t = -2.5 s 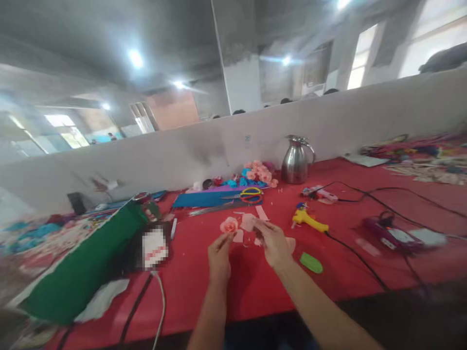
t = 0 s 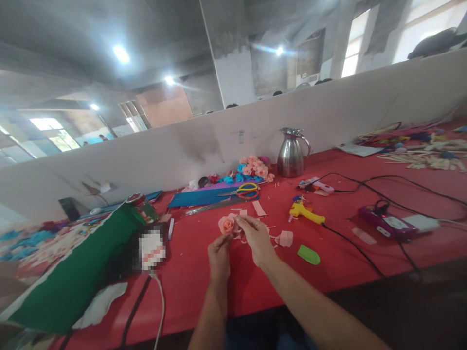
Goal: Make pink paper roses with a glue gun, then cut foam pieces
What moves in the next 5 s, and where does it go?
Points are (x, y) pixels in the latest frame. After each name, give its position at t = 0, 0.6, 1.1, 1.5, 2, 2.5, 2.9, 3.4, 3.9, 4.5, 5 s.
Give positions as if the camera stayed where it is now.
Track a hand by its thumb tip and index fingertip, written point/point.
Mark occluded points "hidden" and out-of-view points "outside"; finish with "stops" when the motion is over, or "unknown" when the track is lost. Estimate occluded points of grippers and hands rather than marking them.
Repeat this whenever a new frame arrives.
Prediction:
left hand: (234, 236)/(235, 233) (234, 237)/(234, 234) (235, 238)/(235, 234) (235, 240)/(236, 235) (235, 237)/(236, 235) (237, 238)/(237, 234) (236, 238)/(236, 234) (233, 237)/(232, 235) (237, 239)/(236, 239) (238, 239)/(238, 239) (242, 243)/(241, 243)
right hand: (238, 219)/(233, 219) (236, 229)/(230, 223) (233, 234)/(231, 225) (233, 237)/(229, 224) (254, 221)/(251, 216) (237, 234)/(239, 232) (235, 235)/(239, 232) (236, 233)/(236, 230) (234, 234)/(235, 235) (236, 236)/(235, 230) (238, 243)/(234, 227)

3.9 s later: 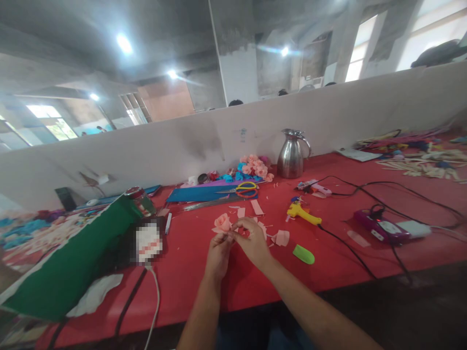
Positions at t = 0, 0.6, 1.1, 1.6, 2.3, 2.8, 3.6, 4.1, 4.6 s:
pink paper rose: (222, 224) (223, 225) (228, 226) (228, 225) (225, 219) (223, 219) (228, 214) (228, 215) (232, 215)
yellow glue gun: (301, 212) (301, 212) (301, 212) (301, 212) (301, 212) (301, 212) (298, 209) (278, 222) (250, 233)
left hand: (235, 236)/(233, 236) (235, 236)/(235, 236) (239, 240)/(238, 240) (235, 235)/(236, 240) (233, 235)/(232, 235) (231, 233)/(231, 237) (228, 230)/(228, 225) (228, 231)/(229, 228) (231, 231)/(233, 233)
right hand: (232, 231)/(232, 232) (233, 232)/(232, 227) (235, 240)/(232, 224) (249, 211)/(245, 216) (228, 230)/(230, 233) (239, 229)/(238, 231) (308, 217)/(306, 206) (278, 241)/(276, 232) (251, 243)/(246, 234)

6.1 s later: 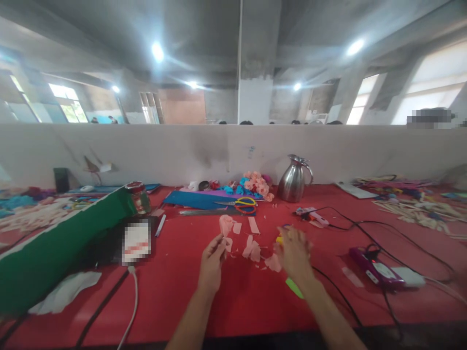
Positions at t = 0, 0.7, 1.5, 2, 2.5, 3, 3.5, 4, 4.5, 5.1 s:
pink paper rose: (226, 225) (231, 228) (225, 234) (226, 240) (226, 238) (226, 238) (226, 235) (226, 235) (230, 232) (228, 228)
yellow glue gun: (282, 239) (291, 239) stops
left hand: (227, 240)/(225, 235) (231, 241)/(231, 237) (223, 241)/(226, 241) (236, 256)/(234, 245) (233, 251)/(233, 242) (233, 250)/(234, 246) (234, 249)/(233, 248) (232, 247)/(233, 244) (231, 246)/(232, 245) (229, 244)/(228, 242)
right hand: (278, 241)/(277, 229) (235, 244)/(232, 251) (233, 250)/(228, 254) (236, 251)/(229, 254) (234, 253)/(226, 254) (236, 249)/(234, 246) (237, 245)/(234, 247) (235, 245)/(233, 246) (235, 244)/(234, 244) (288, 229)/(285, 235)

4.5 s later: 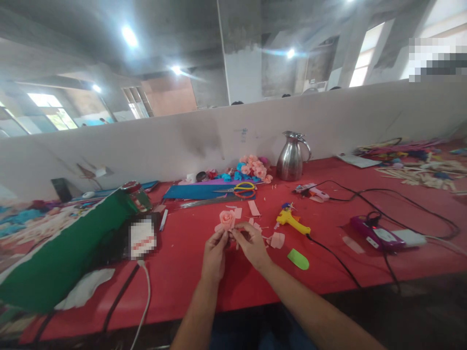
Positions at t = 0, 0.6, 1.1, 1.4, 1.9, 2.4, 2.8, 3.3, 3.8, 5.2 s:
pink paper rose: (227, 220) (225, 216) (228, 217) (225, 218) (219, 215) (199, 217) (196, 218) (204, 220) (199, 224) (209, 221)
left hand: (230, 233)/(231, 232) (227, 231)/(227, 230) (229, 233)/(229, 227) (228, 233)/(227, 229) (224, 231)/(223, 229) (209, 229)/(208, 232) (212, 229)/(212, 232) (227, 231)/(224, 227) (226, 232)/(221, 230) (230, 233)/(227, 236)
right hand: (233, 231)/(233, 231) (286, 210)/(283, 215) (234, 229)/(229, 230) (239, 229)/(235, 230) (256, 230)/(251, 228) (231, 228)/(233, 226) (233, 224)/(234, 222) (229, 231)/(231, 227) (231, 231)/(230, 232) (232, 231)/(232, 231)

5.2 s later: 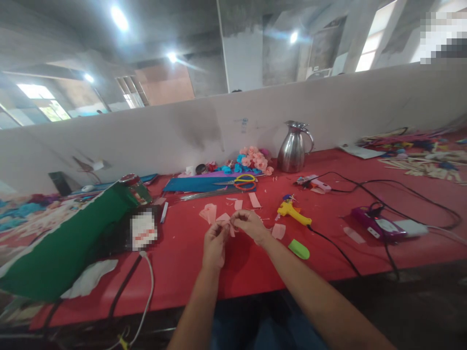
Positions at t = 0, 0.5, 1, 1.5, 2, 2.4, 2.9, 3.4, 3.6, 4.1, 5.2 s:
pink paper rose: (209, 213) (209, 213) (209, 212) (205, 212) (196, 222) (192, 223) (191, 224) (207, 219) (225, 221) hidden hidden
yellow glue gun: (291, 211) (291, 211) (291, 211) (291, 211) (291, 211) (291, 211) (291, 211) (287, 208) (287, 208) (280, 239) (272, 239)
pink paper petal: (226, 222) (226, 221) (226, 222) (226, 221) (224, 221) (224, 220) (227, 221) (239, 236) (246, 243) stops
left hand: (230, 225)/(228, 228) (229, 225)/(226, 227) (230, 225)/(228, 227) (231, 226)/(222, 224) (229, 224)/(226, 221) (227, 224)/(225, 222) (223, 223)/(221, 224) (237, 228)/(236, 228) (246, 234)/(246, 233) (246, 239)/(247, 238) (244, 245)/(247, 241)
right hand: (232, 223)/(233, 223) (232, 222)/(232, 223) (232, 224)/(233, 224) (233, 221)/(234, 222) (231, 222)/(231, 224) (232, 220)/(232, 222) (234, 214)/(233, 209) (287, 213)/(286, 204) (295, 216)/(292, 207) (278, 250)/(275, 253) (269, 249)/(268, 251)

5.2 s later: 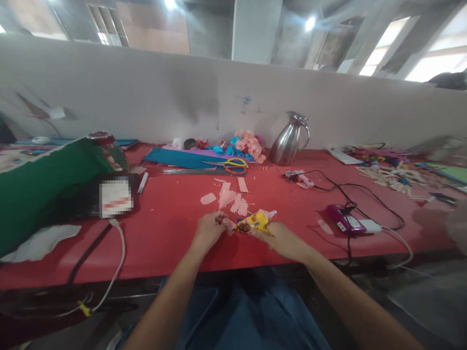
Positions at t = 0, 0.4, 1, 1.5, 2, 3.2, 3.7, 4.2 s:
pink paper rose: hidden hidden hidden hidden hidden (218, 208) (212, 199) (208, 209)
yellow glue gun: (258, 222) (259, 221) (261, 218) (260, 225) (256, 227) (280, 202) stops
pink paper petal: (229, 226) (229, 226) (230, 227) (229, 226) (229, 225) (228, 223) (230, 204) (232, 202)
left hand: (226, 226)/(230, 222) (227, 225)/(229, 221) (225, 225)/(229, 221) (225, 226)/(228, 220) (224, 228)/(228, 221) (226, 223)/(225, 219) (213, 215)/(213, 213) (209, 215)/(209, 212)
right hand: (252, 231)/(249, 233) (254, 229)/(250, 230) (255, 226)/(252, 229) (254, 234)/(248, 233) (250, 236)/(248, 235) (247, 215)/(244, 209) (233, 202)/(231, 211) (237, 200)/(235, 205)

